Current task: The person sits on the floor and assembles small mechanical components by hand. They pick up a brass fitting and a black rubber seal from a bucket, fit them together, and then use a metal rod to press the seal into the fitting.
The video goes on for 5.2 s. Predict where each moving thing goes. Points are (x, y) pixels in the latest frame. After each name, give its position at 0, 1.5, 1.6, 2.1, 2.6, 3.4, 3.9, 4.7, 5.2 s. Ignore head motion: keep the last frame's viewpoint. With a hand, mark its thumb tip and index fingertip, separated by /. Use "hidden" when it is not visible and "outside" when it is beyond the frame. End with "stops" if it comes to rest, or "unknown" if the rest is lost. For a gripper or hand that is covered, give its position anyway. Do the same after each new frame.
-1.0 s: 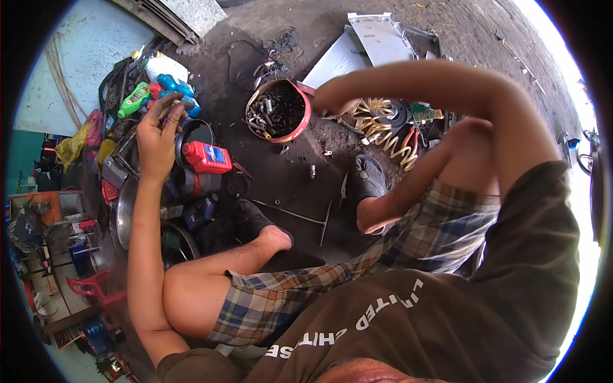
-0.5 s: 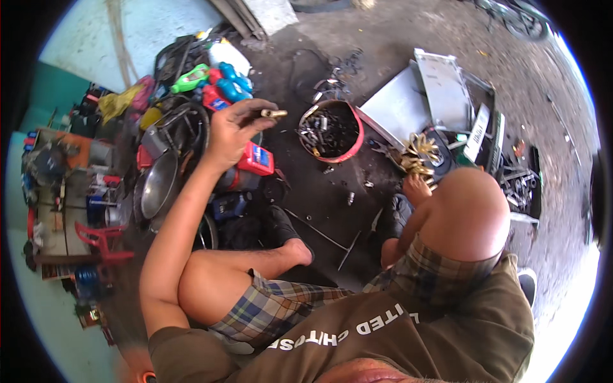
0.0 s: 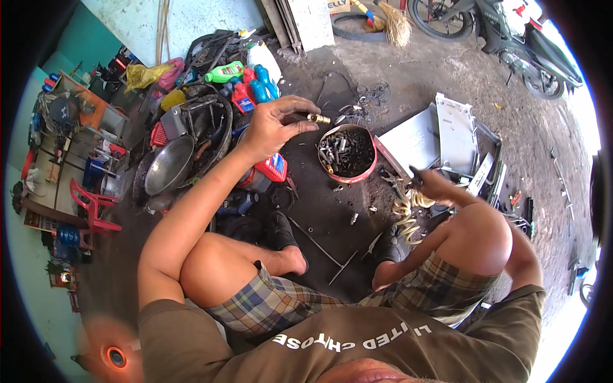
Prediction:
small brass fitting: (319, 119) (318, 199) (319, 200) (331, 141) (350, 126) (346, 129) (344, 130) (342, 125) (345, 124)
yellow coiled air hose with metal coupler: (410, 211) (383, 296) (393, 289) (386, 268) (420, 260) (432, 266) (437, 268) (440, 266) (425, 257)
left hand: (312, 128)/(316, 113) (317, 103)/(378, 172) (313, 106)/(372, 176) (313, 81)/(348, 95) (338, 135)/(343, 113) (336, 135)/(341, 118) (334, 135)/(341, 119) (336, 136)/(342, 105) (334, 131)/(343, 112)
right hand: (413, 184)/(412, 176) (336, 216)/(327, 191) (331, 219)/(323, 192) (334, 169)/(330, 142) (357, 136)/(348, 143) (359, 112)/(340, 152) (355, 116)/(340, 154) (357, 119)/(351, 149) (352, 143)/(340, 142)

